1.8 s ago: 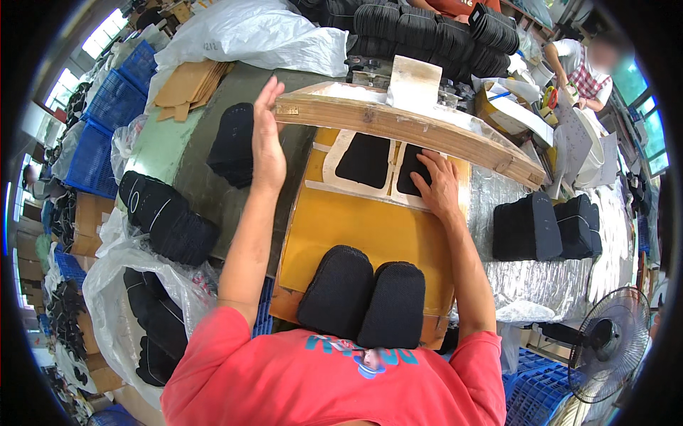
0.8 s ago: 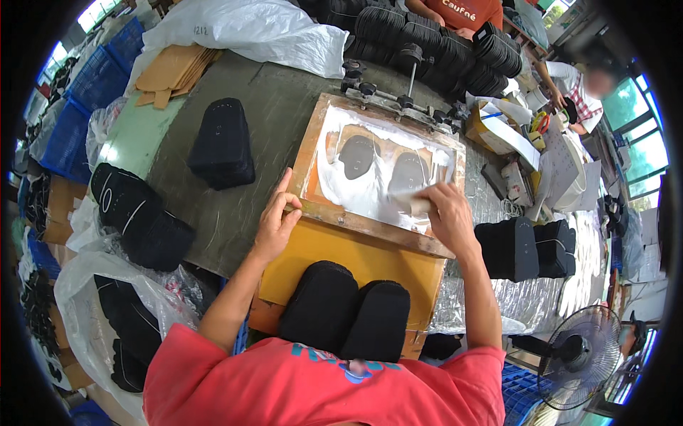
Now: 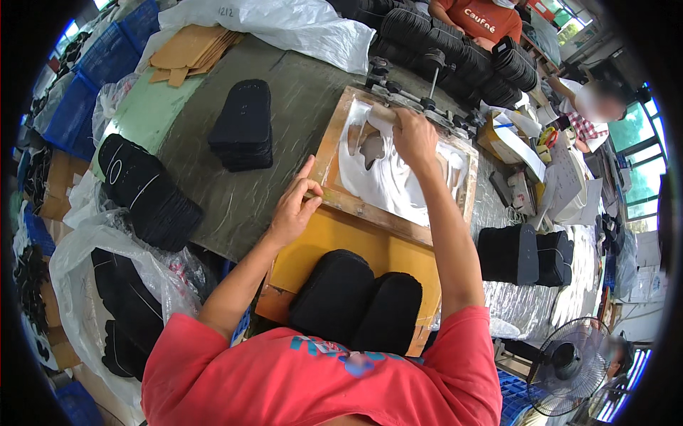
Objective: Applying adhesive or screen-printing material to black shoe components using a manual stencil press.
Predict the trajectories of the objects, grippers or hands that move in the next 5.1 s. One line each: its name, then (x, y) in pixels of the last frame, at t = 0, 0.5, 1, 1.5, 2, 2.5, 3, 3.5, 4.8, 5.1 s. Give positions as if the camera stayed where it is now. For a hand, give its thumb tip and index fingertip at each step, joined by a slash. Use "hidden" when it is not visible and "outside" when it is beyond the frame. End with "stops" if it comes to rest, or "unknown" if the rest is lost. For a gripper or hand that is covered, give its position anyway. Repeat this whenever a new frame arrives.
wooden screen-printing frame: (397, 166) (403, 170) (442, 137) (423, 136) stops
wooden squeegee: (388, 119) (419, 126) (432, 103) stops
black fabric shoe piece: hidden hidden (421, 186) (412, 188) (524, 245) (515, 244) (523, 246) stops
black fabric shoe piece: (365, 167) (365, 167) (365, 167) (365, 167) (358, 165) (361, 163) (246, 156) (236, 112) stops
black fabric shoe piece: (388, 312) (388, 312) (388, 312) (388, 312) (388, 312) (388, 312) (388, 312) (383, 313) (409, 188) (410, 184)
left hand: (318, 199)/(315, 195) (312, 198)/(312, 193) (306, 111)/(318, 84) (346, 152)/(352, 137) (339, 150)/(343, 142) (342, 147)/(346, 140) (213, 157)/(221, 143) (211, 112)/(220, 102) (326, 289)/(342, 267) (325, 286)/(335, 280)
right hand: (400, 120)/(398, 115) (436, 120)/(435, 113) (436, 235)/(426, 223) (426, 184)/(434, 171) (536, 241)/(541, 227) (524, 245)/(540, 233) (515, 264)/(547, 246) (397, 315)/(413, 274) (402, 176)/(413, 161) (395, 181)/(417, 158)

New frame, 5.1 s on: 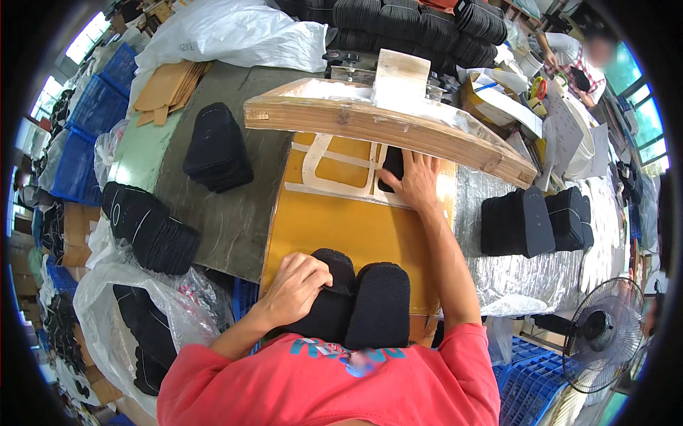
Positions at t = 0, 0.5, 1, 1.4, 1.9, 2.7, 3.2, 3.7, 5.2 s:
wooden screen-printing frame: (396, 117) (396, 117) (396, 117) (396, 117) (396, 117) (357, 148) (356, 151) (357, 153) (391, 115)
wooden squeegee: (401, 80) (401, 80) (401, 80) (401, 80) (401, 80) (401, 80) (376, 155) (364, 178) (402, 80)
black fabric shoe piece: (326, 285) (340, 165) (349, 165) (347, 165) (351, 165) hidden hidden hidden (345, 163)
left hand: (318, 286)/(325, 279) (336, 134)/(340, 125) (359, 152)/(357, 131) (373, 173)/(370, 141) (361, 148)/(360, 132) (268, 185)/(281, 178) (294, 203)/(290, 198) (296, 204)/(292, 197) (245, 126)/(255, 101)
right hand: (384, 169)/(404, 141) (373, 181)/(398, 143) (388, 167)/(404, 144) (392, 171)/(407, 144) (403, 166)/(409, 148) (413, 237)/(405, 220) (388, 161)/(388, 157) (389, 163)/(380, 156) (427, 165)/(430, 152)

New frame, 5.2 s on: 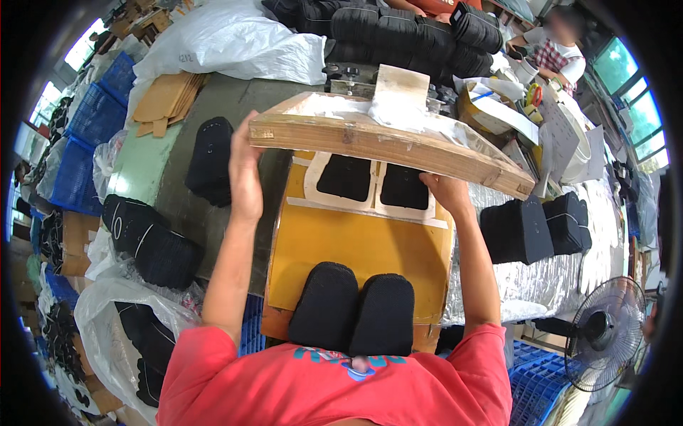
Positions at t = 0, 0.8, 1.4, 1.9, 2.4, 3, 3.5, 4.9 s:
black fabric shoe piece: (406, 185) (541, 228) (538, 218) (535, 226) stops
black fabric shoe piece: (346, 177) (347, 176) (172, 175) (211, 149) stops
black fabric shoe piece: (383, 314) (383, 314) (383, 314) (383, 314) (380, 317) (389, 305) (401, 185) (398, 183)
black fabric shoe piece: (323, 306) (323, 306) (323, 306) (323, 306) (323, 306) (325, 319) (326, 308) (337, 183)
left hand: (247, 142)/(255, 116) (324, 166)/(324, 155) (162, 188)/(159, 172) (195, 152)/(199, 143) (194, 153)/(201, 139) (336, 296)/(348, 283) (324, 304)/(338, 274) (341, 154)/(343, 141)
right hand: (425, 175)/(427, 162) (560, 225)/(564, 212) (529, 235)/(548, 206) (492, 261)/(506, 232) (400, 312)/(405, 272) (422, 272)/(423, 262) (407, 157)/(411, 142) (375, 200)/(402, 150)

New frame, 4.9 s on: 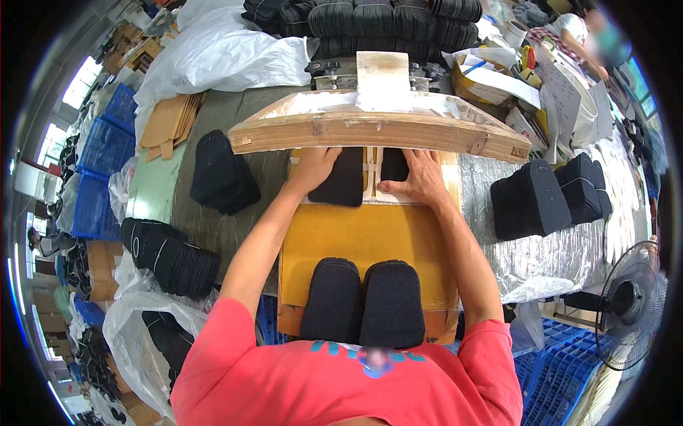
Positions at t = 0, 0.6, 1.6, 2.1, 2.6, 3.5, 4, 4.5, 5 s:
wooden screen-printing frame: (381, 119) (381, 119) (381, 119) (381, 119) (366, 135) (352, 160) (349, 159) (343, 161) (336, 149)
wooden squeegee: (382, 80) (382, 80) (382, 80) (382, 80) (382, 80) (395, 148) (354, 154) (373, 170) (382, 79)
left hand: (338, 148)/(339, 135) (359, 163)/(349, 136) (359, 163)/(352, 139) (331, 155)/(321, 133) (238, 155)/(262, 134) (297, 212)/(298, 211) (299, 212)/(300, 210) (297, 212)/(299, 210) (258, 197)/(268, 180)
right hand: (379, 188)/(399, 135) (378, 187)/(399, 136) (393, 165)/(403, 140) (392, 167)/(403, 141) (408, 207)/(407, 184) (423, 148)/(416, 143) (374, 166)/(376, 154) (398, 159)/(386, 154) (465, 66)/(463, 53)

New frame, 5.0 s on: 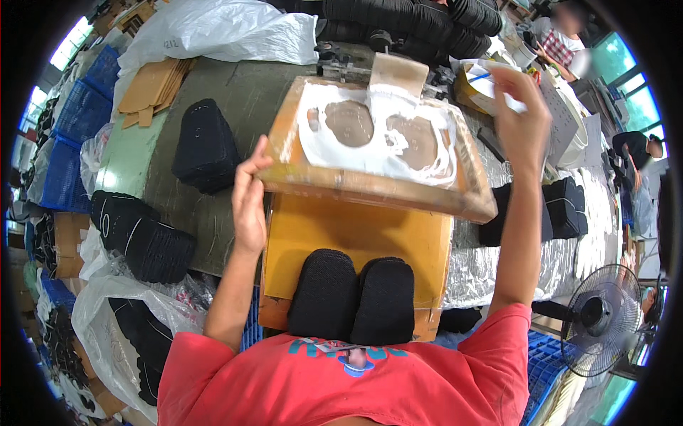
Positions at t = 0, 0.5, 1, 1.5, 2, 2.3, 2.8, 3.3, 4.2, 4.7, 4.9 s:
wooden screen-printing frame: (379, 144) (399, 115) stops
black fabric shoe piece: hidden (404, 167) (400, 167) (542, 204) (524, 203) (524, 201) (524, 200) (535, 211) stops
black fabric shoe piece: (347, 164) (347, 164) (357, 157) (351, 158) (335, 148) (295, 164) (177, 206) (179, 118) (206, 139) stops
left hand: (256, 179)/(269, 161) (245, 125)/(256, 103) (330, 144)/(335, 126) (322, 146)/(323, 137) (299, 138)/(299, 131) (261, 161)/(261, 150) (153, 204)/(146, 191) (162, 124)/(164, 114) (136, 194)/(136, 182) (105, 193)/(99, 195) (116, 169)/(110, 170)
right hand: (495, 85)/(496, 72) (434, 157)/(433, 148) (419, 149)/(425, 135) (558, 203)/(564, 187) (541, 196)/(545, 185) (514, 217)/(547, 196) (515, 220)/(540, 193) (522, 243)/(555, 204) (352, 253)/(336, 206) (347, 246)/(339, 213) (357, 253)/(351, 219)

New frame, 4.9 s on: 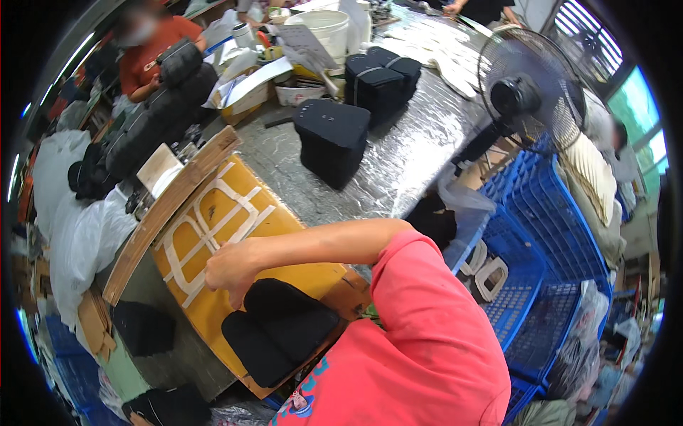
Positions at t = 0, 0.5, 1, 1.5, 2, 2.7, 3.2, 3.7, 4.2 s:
stack of black fabric pieces: (144, 328) (144, 328) (144, 328) (144, 328) (144, 328) (144, 328) (144, 328) (149, 333) (166, 339)
white rubber band: hidden hidden hidden (143, 390) (172, 339) (158, 340) (139, 314) (164, 323) (205, 332)
left hand: (120, 389)/(119, 393) (124, 397)/(124, 401) (122, 409)/(123, 413) (131, 394)/(133, 396) (159, 339)/(160, 343) (146, 377)/(139, 351) (130, 342)/(122, 328) (141, 336)/(133, 326) (165, 342)/(143, 327)
right hand: (239, 305)/(221, 289) (238, 306)/(218, 290) (239, 304)/(218, 289) (197, 361)/(150, 327) (176, 353)/(156, 329) (164, 293)/(161, 294) (147, 293)/(127, 285) (146, 309)/(139, 309) (164, 308)/(150, 310)

